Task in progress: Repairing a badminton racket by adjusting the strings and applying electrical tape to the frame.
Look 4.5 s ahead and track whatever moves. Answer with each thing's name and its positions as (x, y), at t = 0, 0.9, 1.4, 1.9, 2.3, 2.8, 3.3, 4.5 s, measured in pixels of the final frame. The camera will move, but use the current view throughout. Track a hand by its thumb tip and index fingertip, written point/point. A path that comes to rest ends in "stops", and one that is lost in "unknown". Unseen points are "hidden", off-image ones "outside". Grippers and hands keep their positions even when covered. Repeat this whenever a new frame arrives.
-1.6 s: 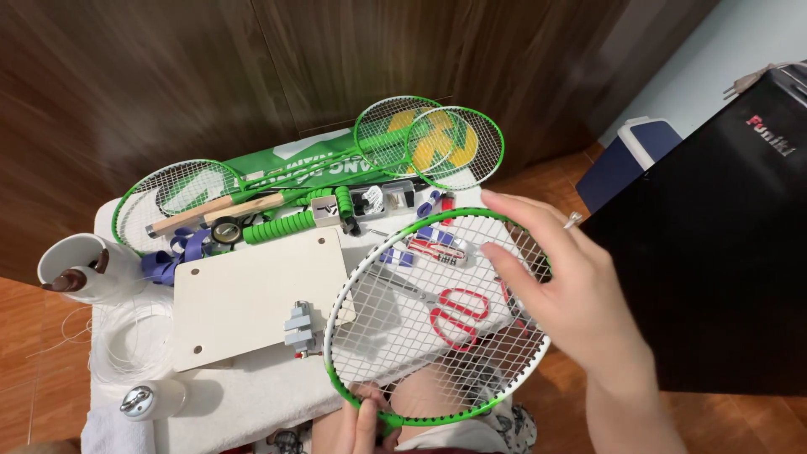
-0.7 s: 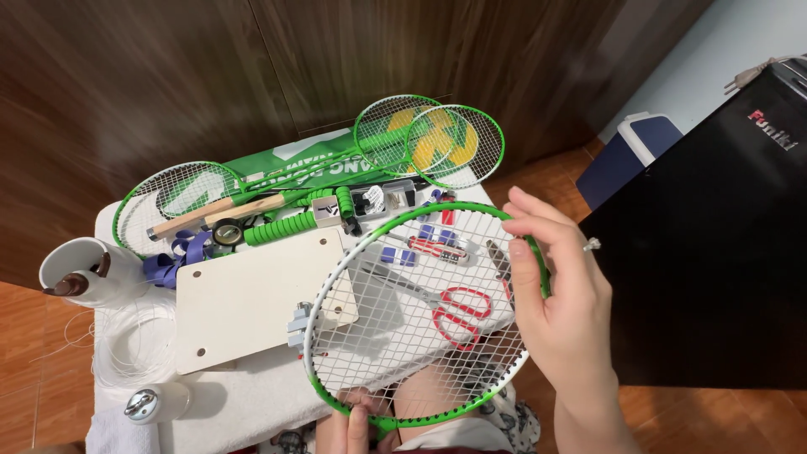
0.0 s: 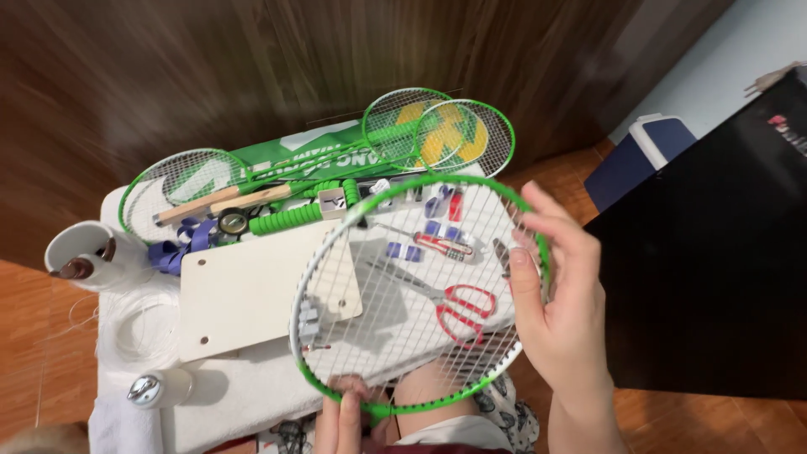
green and white badminton racket: (417, 300) (461, 109) (415, 163) (408, 174) (397, 174) (407, 178) (413, 177) (417, 175)
left hand: (347, 396)/(362, 395) (381, 262)/(398, 259) (379, 286)/(399, 284) (381, 288)/(402, 286) (368, 287)/(391, 287) (377, 295)/(399, 292) stops
right hand: (517, 246)/(526, 219) (585, 38)/outside (490, 82)/(498, 60) (490, 76)/(491, 58) (501, 92)/(503, 74) (484, 70)/outside (476, 53)/outside (494, 76)/(496, 63)

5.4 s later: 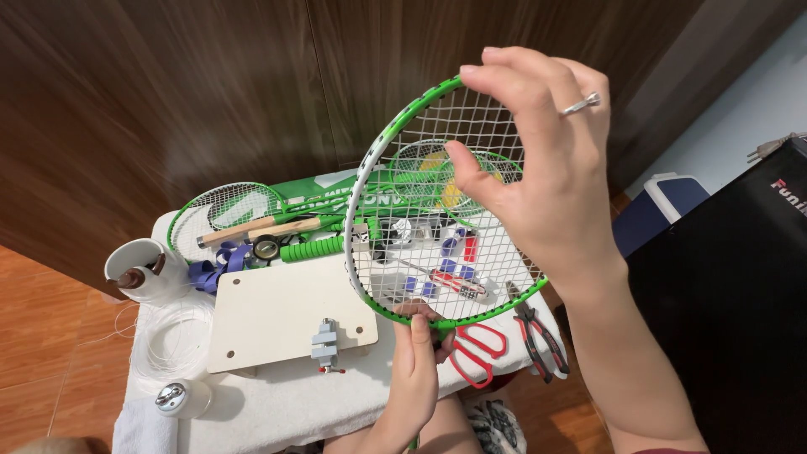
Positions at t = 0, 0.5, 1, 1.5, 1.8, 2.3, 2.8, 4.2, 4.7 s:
green and white badminton racket: (454, 217) (427, 203) (431, 185) (468, 178) (460, 186) (453, 182) (442, 190) (395, 190) (390, 200)
strip of black tape: hidden (414, 333) (416, 302) (429, 286) (430, 286) (433, 290) (430, 294) (407, 278) (416, 294)
left hand: (415, 319)/(433, 316) (382, 294)/(415, 293) (414, 326)/(428, 324) (419, 316)/(435, 321) (424, 317)/(440, 314) (430, 321)/(435, 320) (430, 329)/(424, 313) (388, 279)/(402, 285) (420, 291)/(438, 292)
right hand: (456, 144)/(480, 82) (515, 161)/(519, 110) (526, 211)/(526, 176) (436, 296)/(428, 293) (438, 297)/(434, 295) (438, 310)/(440, 308) (428, 325)/(429, 317) (421, 410)/(408, 414) (417, 424)/(401, 424)

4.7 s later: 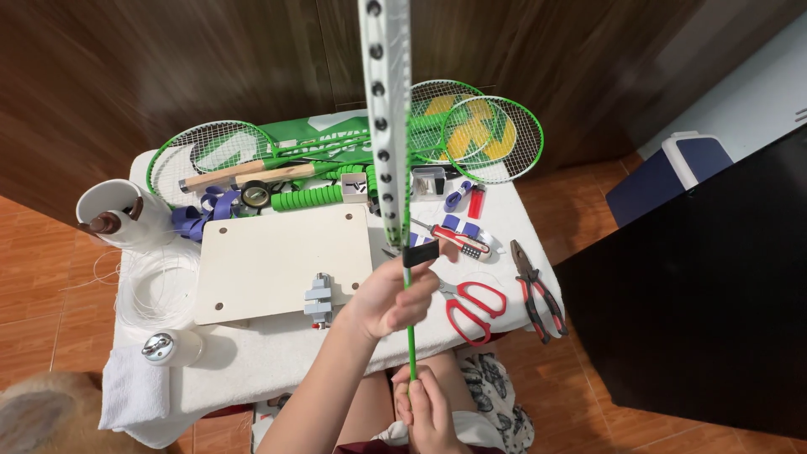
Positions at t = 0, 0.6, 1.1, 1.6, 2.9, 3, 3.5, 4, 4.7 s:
green and white badminton racket: (393, 151) (412, 121) (407, 123) (428, 131) (410, 149) (414, 150) (427, 162) (263, 186) (425, 156)
strip of black tape: (420, 253) (421, 235) (429, 236) (435, 250) (405, 254) (407, 254) (438, 262) (363, 288) (433, 259)
left hand: (423, 251)/(444, 253) (382, 252)/(383, 232) (426, 252)/(412, 217) (430, 261)/(426, 231) (398, 246)/(418, 250) (405, 247)/(425, 256) (439, 248)/(465, 252) (473, 290)/(506, 311) (425, 293)/(436, 283)
right hand: (415, 381)/(398, 382) (413, 369)/(408, 358) (414, 365)/(403, 352) (461, 260)/(454, 249) (415, 344)/(431, 310) (418, 347)/(426, 319) (417, 354)/(415, 336) (387, 373)/(385, 348) (474, 273)/(454, 263)

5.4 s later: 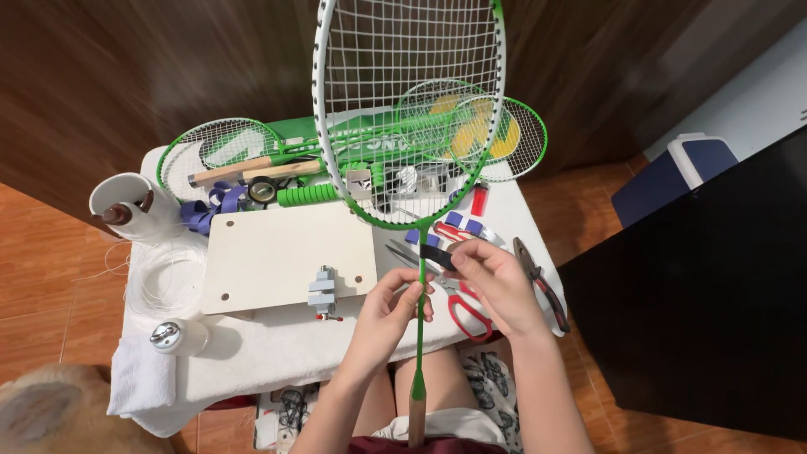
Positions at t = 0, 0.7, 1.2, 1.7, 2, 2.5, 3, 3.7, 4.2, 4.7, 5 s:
green and white badminton racket: (414, 145) (404, 154) (397, 149) (393, 142) (397, 143) (394, 133) (382, 133) (349, 129) (414, 143) (421, 158) (395, 155)
strip of black tape: (436, 256) (426, 303) (439, 264) (364, 250) stops
roll of black electrical tape: (261, 190) (261, 190) (261, 190) (261, 190) (261, 190) (261, 190) (264, 191) (389, 184) (482, 292) (473, 326) (446, 310)
left hand: (420, 286)/(431, 281) (414, 280)/(422, 275) (394, 282)/(411, 274) (388, 286)/(404, 278) (389, 284)/(406, 278) (391, 296)/(406, 292) (386, 304)/(398, 299) (375, 288)/(387, 280) (424, 296)/(420, 281) (449, 338)/(452, 317) (429, 315)/(443, 307)
right hand: (460, 260)/(452, 254) (416, 320)/(421, 299) (425, 263)/(427, 235) (365, 245)/(372, 215) (365, 255)/(379, 241) (336, 182)/(337, 165) (274, 167)/(262, 151) (387, 187)/(383, 165) (478, 284)/(469, 273) (469, 315)/(475, 298) (491, 317)/(479, 280)

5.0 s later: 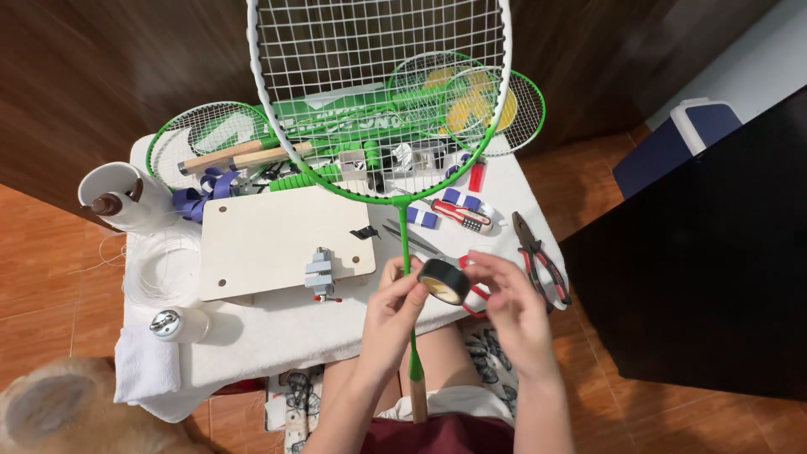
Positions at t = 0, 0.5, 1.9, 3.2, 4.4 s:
green and white badminton racket: (387, 126) (379, 124) (379, 127) (375, 134) (362, 140)
roll of black electrical tape: (443, 281) (487, 255) (485, 282) (449, 289) (437, 289)
left hand: (426, 287)/(440, 280) (421, 284)/(440, 269) (440, 300)/(446, 281) (445, 319)/(445, 303) (453, 314)/(436, 307)
right hand: (487, 286)/(476, 251) (509, 281)/(488, 265) (499, 268)/(487, 253) (459, 296)/(460, 290) (465, 299)/(463, 285)

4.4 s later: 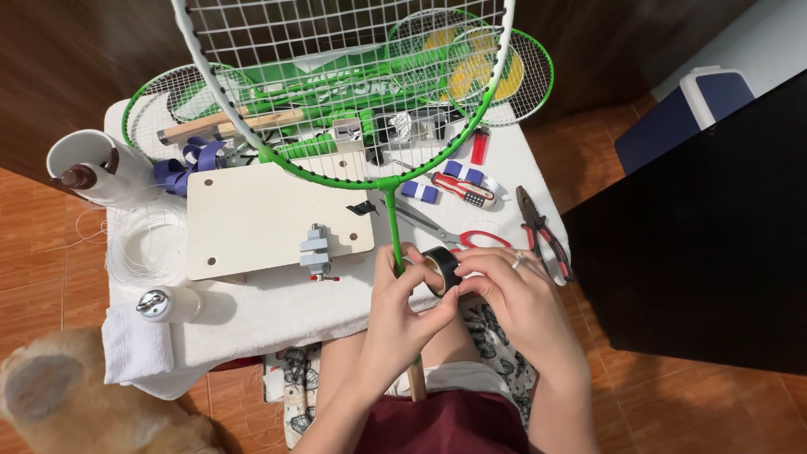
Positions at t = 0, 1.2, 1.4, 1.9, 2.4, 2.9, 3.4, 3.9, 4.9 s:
green and white badminton racket: (359, 107) (359, 105) (348, 103) (347, 104) (354, 106) (359, 103) (349, 103) (361, 97) (370, 89)
roll of black electrical tape: (440, 271) (435, 267) (429, 268) (425, 263) (426, 263) (425, 270) (424, 266) (428, 271) (449, 263)
left hand: (456, 297)/(438, 289) (450, 289)/(430, 285) (444, 286)/(426, 284) (442, 285)/(423, 283) (440, 283)/(423, 281) (443, 285)/(426, 283) (443, 280)/(427, 279) (444, 281)/(430, 278) (448, 285)/(443, 250)
right hand: (469, 281)/(469, 267) (467, 267)/(455, 252) (459, 268)/(451, 256) (456, 264)/(449, 252) (452, 266)/(453, 260) (457, 265)/(453, 253) (452, 267)/(448, 252) (452, 266)/(451, 255) (461, 282)/(465, 269)

